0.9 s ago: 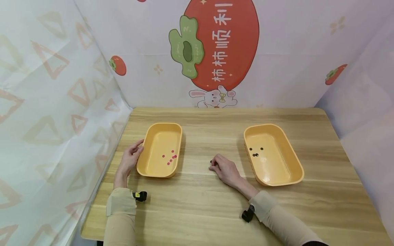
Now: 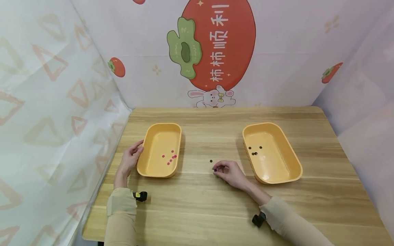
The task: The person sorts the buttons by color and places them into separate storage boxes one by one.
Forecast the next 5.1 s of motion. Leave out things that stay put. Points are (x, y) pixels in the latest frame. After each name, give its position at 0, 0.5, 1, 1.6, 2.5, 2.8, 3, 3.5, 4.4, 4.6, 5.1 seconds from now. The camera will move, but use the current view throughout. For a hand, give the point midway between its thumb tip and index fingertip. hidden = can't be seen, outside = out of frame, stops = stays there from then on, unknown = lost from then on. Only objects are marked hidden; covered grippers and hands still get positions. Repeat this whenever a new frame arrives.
small black button: (215, 170) (230, 165) (253, 153) (263, 151) hidden hidden hidden (254, 161) stops
right hand: (213, 173) (228, 168) (252, 155) (263, 151) (248, 150) (239, 154) (233, 156) (218, 163) (211, 164) stops

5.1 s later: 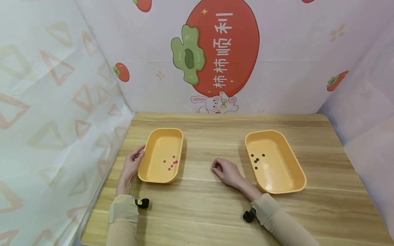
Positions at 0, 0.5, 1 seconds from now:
small black button: (213, 169) (214, 170) (224, 170)
right hand: (212, 170) (213, 173) (222, 172)

